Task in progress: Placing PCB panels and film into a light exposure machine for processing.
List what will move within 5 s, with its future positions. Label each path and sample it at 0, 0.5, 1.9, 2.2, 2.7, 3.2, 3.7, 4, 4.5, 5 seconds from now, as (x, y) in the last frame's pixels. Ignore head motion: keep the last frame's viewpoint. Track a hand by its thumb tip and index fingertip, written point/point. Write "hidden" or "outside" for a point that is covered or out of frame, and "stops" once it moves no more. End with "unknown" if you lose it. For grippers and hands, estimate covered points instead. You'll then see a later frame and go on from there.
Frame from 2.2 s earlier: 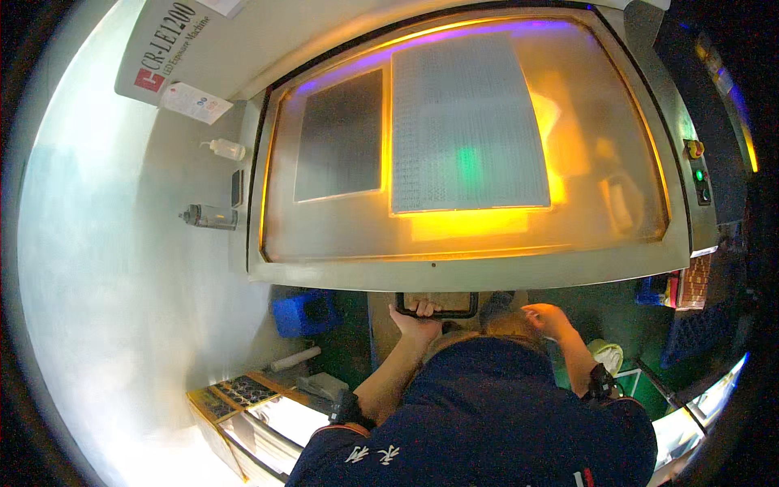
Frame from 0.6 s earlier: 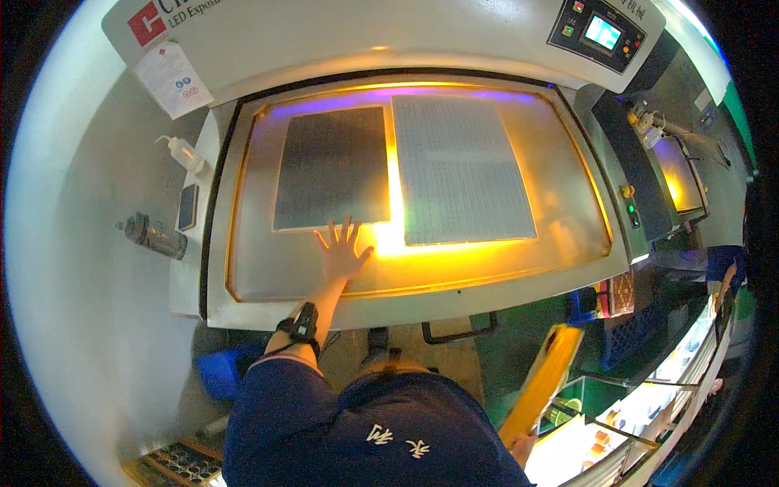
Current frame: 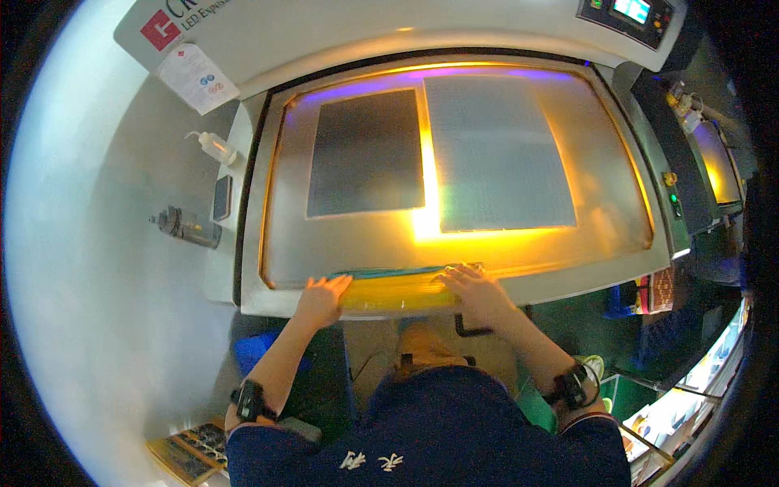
yellow squeegee with blue edge: (396, 292) (358, 120) (426, 247) (457, 280) (456, 84) (479, 134) (523, 142) (500, 71) (548, 232) (547, 239)
left hand: (348, 312)/(354, 276) (311, 141)/(324, 119) (356, 247)/(377, 221) (383, 306)/(406, 276) (413, 94)/(419, 79) (426, 152)/(434, 124) (472, 158)/(485, 134) (453, 76)/(464, 61) (480, 247)/(497, 224) (489, 267)/(501, 231)
right hand: (463, 296)/(448, 276) (409, 128)/(394, 106) (480, 249)/(467, 228) (514, 289)/(503, 265) (502, 88)/(482, 73) (524, 144)/(508, 125) (570, 155)/(551, 135) (538, 75)/(521, 61) (590, 242)/(574, 222) (647, 210)/(669, 205)

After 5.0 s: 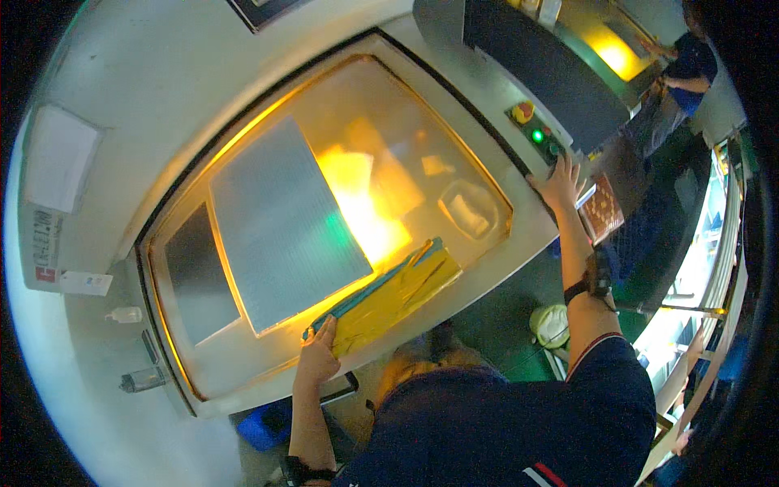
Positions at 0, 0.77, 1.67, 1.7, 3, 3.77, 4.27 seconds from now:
yellow squeegee with blue edge: (387, 300) (291, 198) (377, 277) (381, 290) (292, 351) (285, 370) (285, 370)
exposure frame lid with black handle: hidden hidden hidden hidden (245, 236) (271, 285) (203, 377)
left hand: (330, 358)/(330, 319) (252, 253)/(251, 224) (321, 324)/(325, 289) (328, 344)/(334, 308) (305, 372)/(300, 351) (297, 386)/(302, 376) (176, 440)/(170, 402)
right hand: (530, 180)/(562, 154) (538, 183)/(563, 150) (531, 182)/(561, 146) (531, 182)/(561, 146) (348, 314)/(341, 286) (354, 374)/(362, 361) (279, 419)/(269, 424)

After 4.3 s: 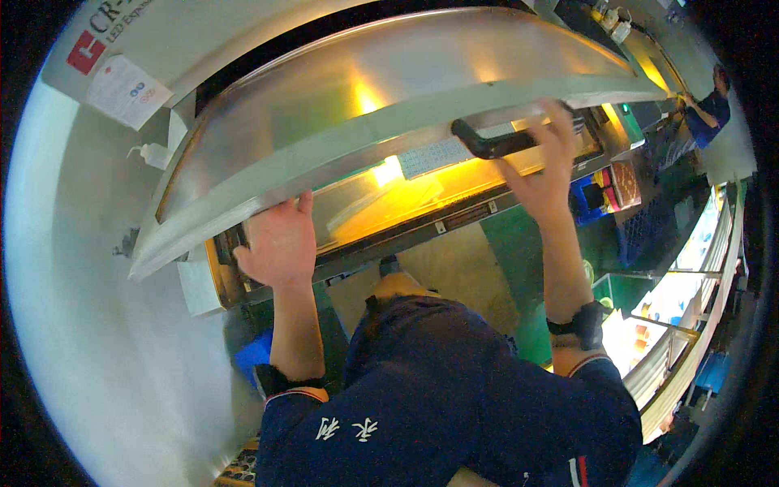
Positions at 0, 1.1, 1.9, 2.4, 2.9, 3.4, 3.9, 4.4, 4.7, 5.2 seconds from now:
green PCB panel: hidden (343, 145) (302, 132) (450, 140) (473, 430) (437, 470) (445, 482) outside outside hidden
large silver-grey PCB panel: (436, 157) (466, 138) (577, 302) (612, 388) stops
dark brown PCB panel: hidden hidden hidden hidden hidden outside outside (565, 429) (515, 241) (345, 150)
exposure frame lid with black handle: (389, 103) (527, 7) stops
left hand: (230, 244)/(247, 175) (336, 127)/(295, 106) (290, 184)/(280, 182) (375, 214)/(381, 193) (476, 398)/(496, 393) (485, 482)/outside (483, 486)/outside (544, 354)/(552, 347) (443, 233)/(443, 213) (316, 202)/(301, 186)
right hand: (503, 156)/(530, 128) (507, 155)/(522, 154) (517, 374)/(521, 373) (562, 395)/(561, 392) (412, 449)/(415, 443) (397, 478)/(391, 468) outside (479, 463)/(484, 452) (453, 413)/(452, 402) (447, 343)/(448, 337)

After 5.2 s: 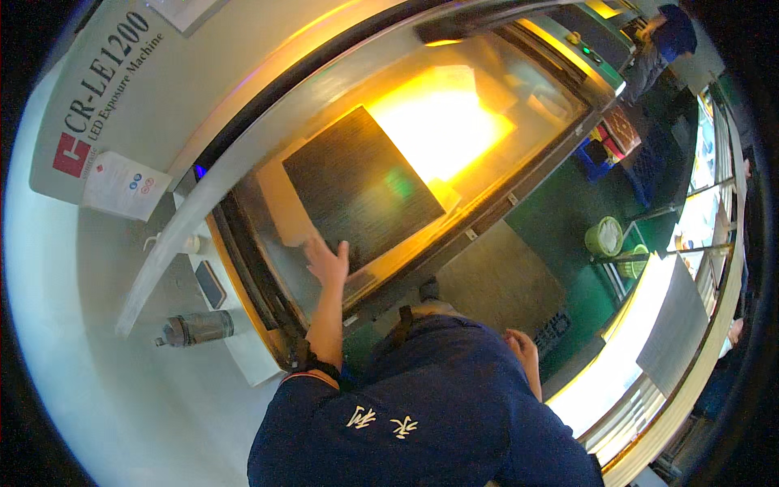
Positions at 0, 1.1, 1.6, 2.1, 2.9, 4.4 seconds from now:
dark brown PCB panel: (362, 189) hidden (328, 175) stops
exposure frame lid with black handle: (323, 97) (383, 94) (411, 154) (410, 147) (404, 145) (399, 147)
left hand: (348, 245)/(328, 233) (380, 323)/(386, 279) unknown
right hand: (509, 339)/(508, 333) (508, 110)/(505, 87) (498, 258)/(502, 245) (492, 258)/(495, 248) (500, 256)/(503, 245) unknown

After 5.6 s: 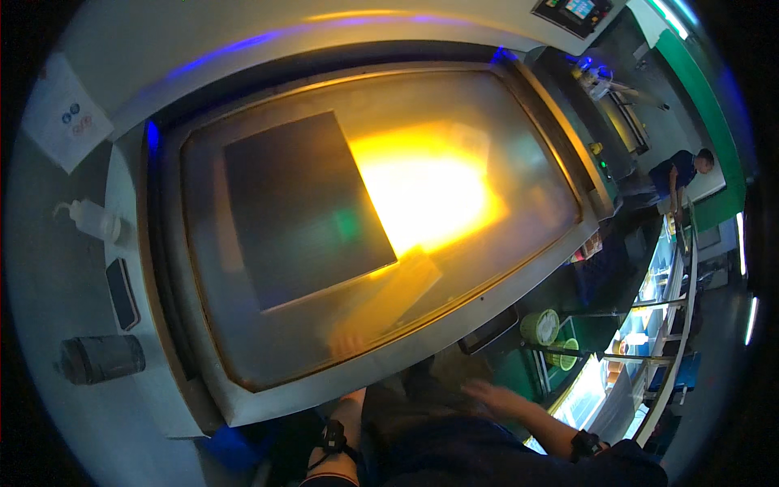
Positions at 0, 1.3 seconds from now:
yellow squeegee with blue edge: (380, 302) (350, 325)
left hand: (367, 358)/(353, 343) (296, 364)/(298, 327)
right hand: (474, 413)/(464, 387) (404, 305)/(383, 291)

